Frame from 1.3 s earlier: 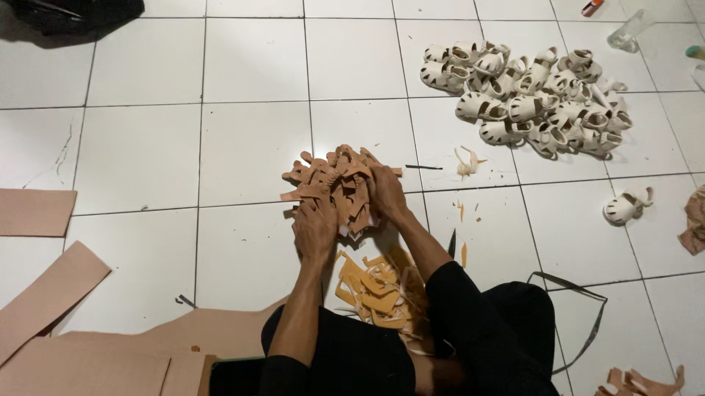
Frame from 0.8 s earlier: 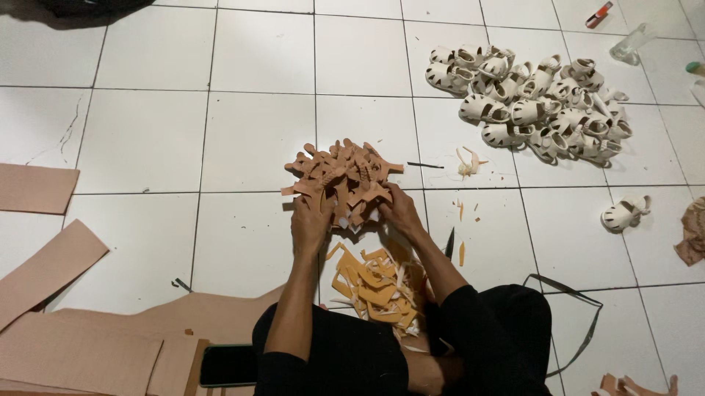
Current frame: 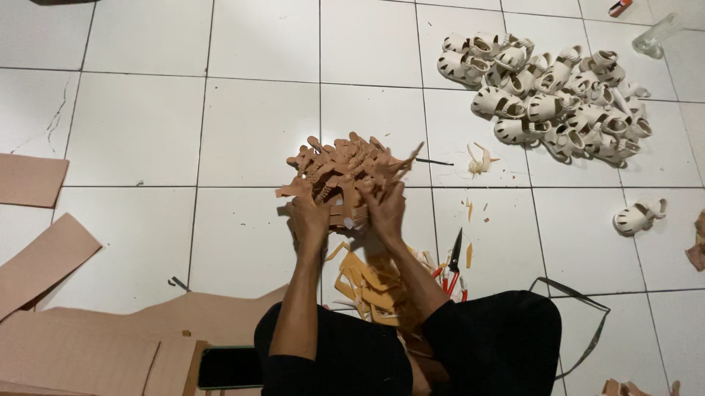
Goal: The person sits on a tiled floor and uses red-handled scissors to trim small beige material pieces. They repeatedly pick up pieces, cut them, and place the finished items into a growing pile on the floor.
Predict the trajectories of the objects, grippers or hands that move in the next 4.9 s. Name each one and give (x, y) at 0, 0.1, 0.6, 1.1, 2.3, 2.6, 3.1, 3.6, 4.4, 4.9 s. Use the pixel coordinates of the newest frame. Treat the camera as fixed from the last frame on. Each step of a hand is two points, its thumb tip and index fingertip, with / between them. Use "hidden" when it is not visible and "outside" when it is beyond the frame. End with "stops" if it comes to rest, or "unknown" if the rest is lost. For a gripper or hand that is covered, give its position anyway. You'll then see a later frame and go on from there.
small stack of tan sandal straps: hidden (302, 188) (251, 186) (259, 208) (258, 222) stops
bunch of tan sandal straps: hidden hidden hidden hidden hidden hidden hidden (375, 166) (371, 165) (352, 172)
left hand: (319, 188)/(308, 189) (319, 193)/(307, 192) (263, 206)/(236, 203) (267, 227)/(244, 231) (350, 203)/(338, 190) (361, 199)/(341, 188) (347, 196)/(338, 196) (333, 192)/(327, 202) (306, 169)/(304, 180) (312, 183)/(299, 184)
right hand: (362, 184)/(379, 185) (331, 196)/(352, 181) (359, 183)/(368, 177) (375, 170)/(382, 169) (390, 184)/(394, 176) (380, 180)/(385, 177) (387, 167)/(399, 173) (382, 181)/(393, 160) (369, 176)/(378, 167) (349, 189)/(354, 169)

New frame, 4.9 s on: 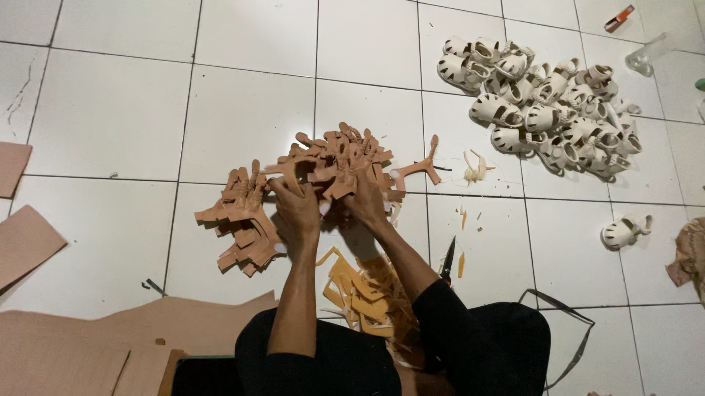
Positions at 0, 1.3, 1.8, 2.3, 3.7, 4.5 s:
small stack of tan sandal straps: (241, 218) (241, 218) (241, 218) (241, 218) (222, 217) (240, 229)
bunch of tan sandal straps: (347, 171) (355, 180) (376, 175) (367, 190) (222, 203) (233, 208)
left hand: (305, 180)/(291, 180) (293, 181)/(284, 177) (347, 207)/(346, 205) (371, 214)/(377, 200) (229, 214)/(211, 222) (230, 216)/(176, 237)
right hand: (343, 188)/(349, 167) (363, 195)/(366, 180) (370, 192)/(373, 184) (370, 210)/(386, 182) (222, 251)/(232, 204) (420, 165)/(434, 171)

